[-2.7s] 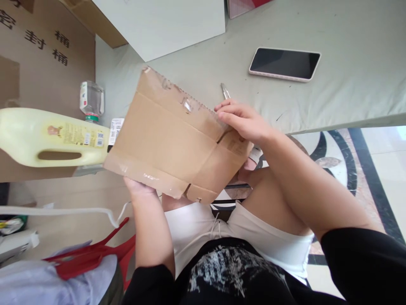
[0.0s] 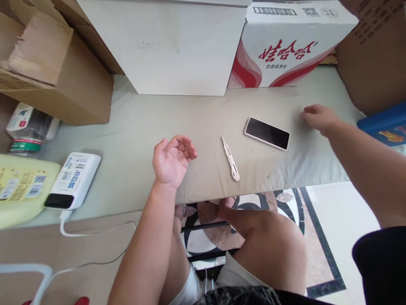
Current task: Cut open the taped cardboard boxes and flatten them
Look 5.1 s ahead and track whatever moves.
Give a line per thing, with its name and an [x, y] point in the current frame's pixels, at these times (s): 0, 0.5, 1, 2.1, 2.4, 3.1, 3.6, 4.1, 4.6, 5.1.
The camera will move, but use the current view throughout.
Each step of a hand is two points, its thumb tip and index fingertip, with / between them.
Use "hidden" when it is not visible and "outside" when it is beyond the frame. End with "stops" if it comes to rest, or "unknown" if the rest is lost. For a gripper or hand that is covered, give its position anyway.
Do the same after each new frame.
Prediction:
brown cardboard box with taped seam: [63, 72] [63, 72] [60, 78] [194, 175] [199, 178] [203, 167] [197, 165] [161, 107] [192, 127] [194, 127]
left hand: [166, 134]/[185, 143] [136, 143]/[136, 142] [108, 148]/[104, 150] [68, 181]/[157, 159] [89, 218]/[167, 157] [164, 164]/[167, 149] [149, 161]/[155, 148] [149, 145]/[160, 144] [180, 154]/[178, 154] [199, 177]/[192, 156]
right hand: [296, 114]/[303, 113] [184, 110]/[176, 101] [63, 104]/[44, 90] [241, 171]/[237, 154] [266, 186]/[239, 168] [252, 183]/[236, 167] [257, 176]/[243, 151] [224, 185]/[209, 158] [240, 178]/[227, 162] [230, 171]/[225, 152]

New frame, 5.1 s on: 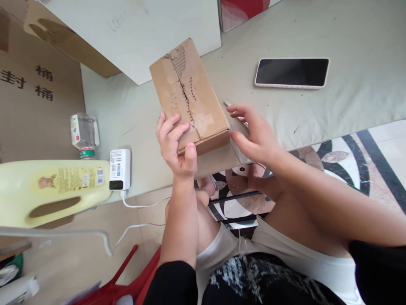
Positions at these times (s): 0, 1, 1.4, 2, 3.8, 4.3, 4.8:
brown cardboard box with taped seam: [190, 97] [189, 100] [191, 100] [192, 100] [198, 99] stops
white utility knife: [230, 107] [250, 84] [238, 143] [239, 168] [230, 174] [233, 183] [230, 177]
left hand: [192, 146]/[187, 128] [195, 147]/[194, 128] [200, 149]/[195, 127] [204, 150]/[198, 127] [205, 146]/[201, 128] [201, 146]/[197, 128] [205, 142]/[200, 128]
right hand: [235, 134]/[224, 113] [247, 120]/[245, 101] [233, 163]/[227, 148] [228, 168]/[219, 163] [209, 175]/[217, 172] [211, 184]/[219, 182] [210, 175]/[217, 175]

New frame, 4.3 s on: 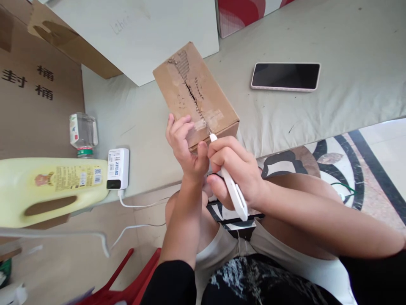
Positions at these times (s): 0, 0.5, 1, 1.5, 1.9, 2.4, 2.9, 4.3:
brown cardboard box with taped seam: [195, 97] [196, 97] [196, 96] [196, 97] [197, 96] [197, 96] [185, 101] [185, 109]
white utility knife: [228, 176] [225, 172] [233, 173] [232, 167] [235, 166] [247, 170] [261, 183] [225, 148]
left hand: [199, 144]/[196, 126] [202, 140]/[198, 126] [203, 143]/[200, 126] [202, 141]/[201, 127] [203, 142]/[203, 129] [204, 143]/[192, 124] [160, 133]/[156, 119] [180, 156]/[162, 125]
right hand: [207, 178]/[215, 176] [207, 170]/[213, 171] [212, 176]/[217, 174] [212, 166]/[217, 169] [212, 162]/[218, 167] [220, 167]/[226, 170] [233, 188]/[237, 183] [230, 133]/[220, 112]

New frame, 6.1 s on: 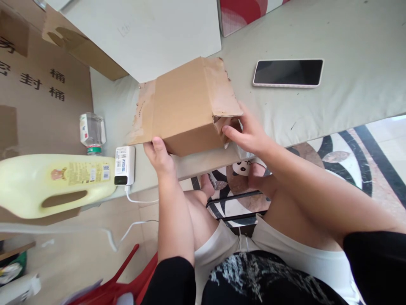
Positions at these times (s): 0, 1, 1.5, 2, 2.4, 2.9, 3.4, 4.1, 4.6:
brown cardboard box with taped seam: [187, 106] [193, 116] [200, 130] [181, 121] [195, 131] [215, 159] [219, 152] [204, 123] [183, 103]
left hand: [153, 139]/[153, 122] [151, 138]/[158, 131] unknown
right hand: [221, 127]/[222, 117] [245, 94]/[250, 117] [256, 91]/[259, 109] [256, 86]/[248, 107] [249, 99]/[245, 104] [235, 128]/[234, 106] [252, 86]/[244, 109] [257, 85]/[255, 87] [222, 124]/[230, 129]

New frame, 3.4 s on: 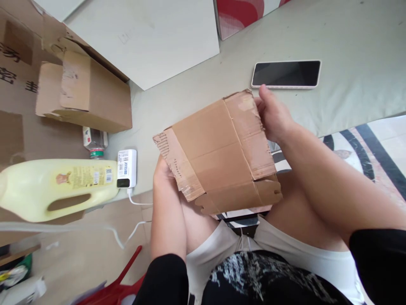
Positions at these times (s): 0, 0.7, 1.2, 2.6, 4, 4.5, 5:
brown cardboard box with taped seam: [219, 154] [203, 126] [183, 107] hidden hidden hidden hidden
brown cardboard box with torn flaps: [90, 93] [90, 93] [90, 93] [90, 93] [87, 103] [168, 134] [190, 125]
left hand: [182, 144]/[183, 146] [171, 136]/[169, 133] [150, 130]/[156, 127] [160, 124]/[154, 127] [117, 149]/[122, 149] [95, 151]/[108, 137] [129, 130]/[140, 139]
right hand: [250, 90]/[243, 112] [255, 88]/[254, 90] [222, 128]/[230, 132] outside [103, 126]/[96, 127] [194, 149]/[194, 158] [218, 133]/[221, 103]

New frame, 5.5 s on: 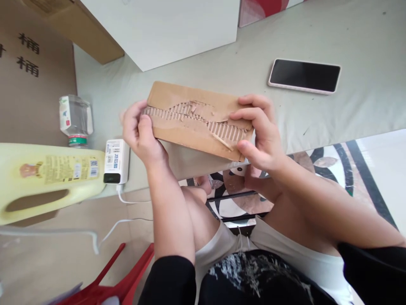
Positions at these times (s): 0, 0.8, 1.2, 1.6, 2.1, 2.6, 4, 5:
brown cardboard box with torn flaps: [200, 119] [200, 123] [199, 122] [200, 123] [199, 123] [208, 123] stops
left hand: [144, 117]/[144, 104] [146, 123]/[156, 108] [146, 123]/[156, 108] [148, 125]/[155, 108] [147, 126]/[154, 108] [155, 127]/[163, 110] stops
right hand: [239, 146]/[228, 120] [225, 140]/[229, 127] [228, 133]/[230, 129] [226, 136]/[231, 130] [228, 129]/[231, 130] [231, 132]/[237, 116] [239, 134]/[236, 116] [251, 112]/[243, 104]

